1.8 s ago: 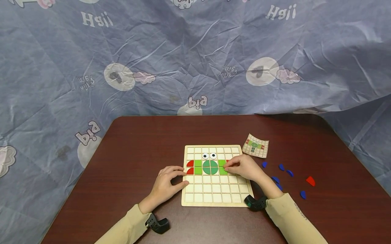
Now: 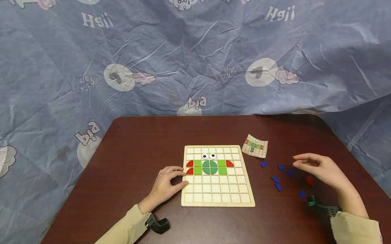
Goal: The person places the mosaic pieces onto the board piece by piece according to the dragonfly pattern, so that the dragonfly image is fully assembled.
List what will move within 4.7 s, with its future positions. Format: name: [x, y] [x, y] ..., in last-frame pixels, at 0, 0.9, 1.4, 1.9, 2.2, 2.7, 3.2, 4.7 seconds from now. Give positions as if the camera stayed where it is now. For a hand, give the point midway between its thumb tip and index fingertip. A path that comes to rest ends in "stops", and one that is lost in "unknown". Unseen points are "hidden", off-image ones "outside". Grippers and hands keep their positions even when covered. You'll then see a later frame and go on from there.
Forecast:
red quarter-circle mosaic piece: [310, 181] [309, 181] [308, 179] [306, 176] [302, 172] [280, 155] [256, 150] [231, 171]
right hand: [300, 161] [316, 178] [314, 178] [310, 177] [305, 173] [283, 156] [262, 151] [235, 169]

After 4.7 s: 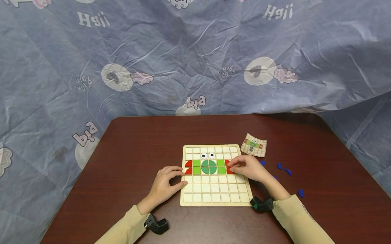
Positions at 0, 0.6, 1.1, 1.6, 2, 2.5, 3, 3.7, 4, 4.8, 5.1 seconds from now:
blue semicircle mosaic piece: [263, 163] [263, 163] [263, 163] [263, 163] [263, 163] [262, 162] [258, 161] [232, 164] [224, 168] [208, 179] [208, 179]
right hand: [234, 169] [235, 168] [254, 158] [266, 160] [266, 163] [265, 164] [261, 162] [236, 165] [227, 169] [212, 181] [212, 181]

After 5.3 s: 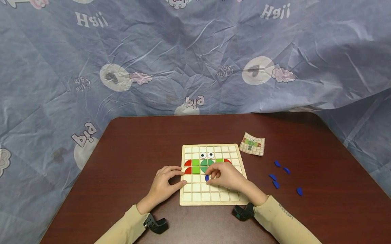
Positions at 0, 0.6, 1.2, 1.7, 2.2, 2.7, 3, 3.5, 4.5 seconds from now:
right hand: [211, 180] [211, 180] [210, 179] [211, 179] [212, 177] [237, 158] [259, 151] [276, 152] [279, 159]

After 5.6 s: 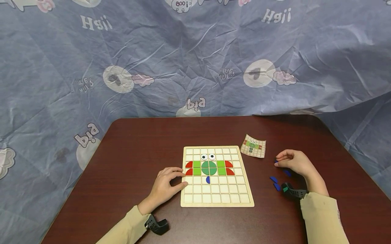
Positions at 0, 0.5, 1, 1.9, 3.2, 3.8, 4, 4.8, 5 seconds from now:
blue semicircle mosaic piece: [277, 162] [272, 155] [261, 152] [236, 157] [215, 179] [212, 181] stops
right hand: [280, 161] [274, 155] [262, 152] [241, 159] [219, 177] [215, 179] [215, 180] [234, 166] [247, 160]

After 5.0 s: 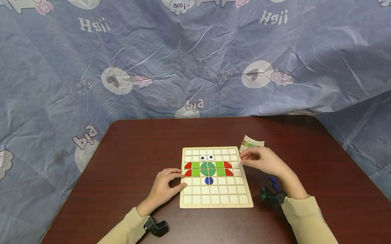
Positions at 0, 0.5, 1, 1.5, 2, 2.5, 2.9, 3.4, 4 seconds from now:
blue semicircle mosaic piece: [286, 174] [286, 174] [286, 174] [286, 174] [284, 171] [285, 172] [285, 170] [284, 156] [266, 148]
right hand: [246, 160] [275, 153] [287, 159] [287, 165] [287, 168] [289, 169] [288, 168] [286, 156] [270, 149]

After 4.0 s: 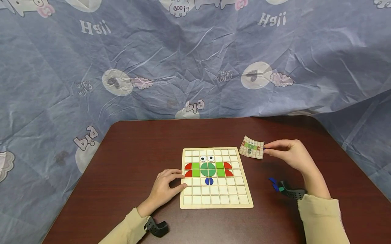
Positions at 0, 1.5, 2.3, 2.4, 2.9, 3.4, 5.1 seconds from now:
blue semicircle mosaic piece: [266, 148] [211, 183] [208, 191] stops
right hand: [269, 149] [216, 180] [211, 188] [212, 188] [211, 189] [211, 189] [240, 170]

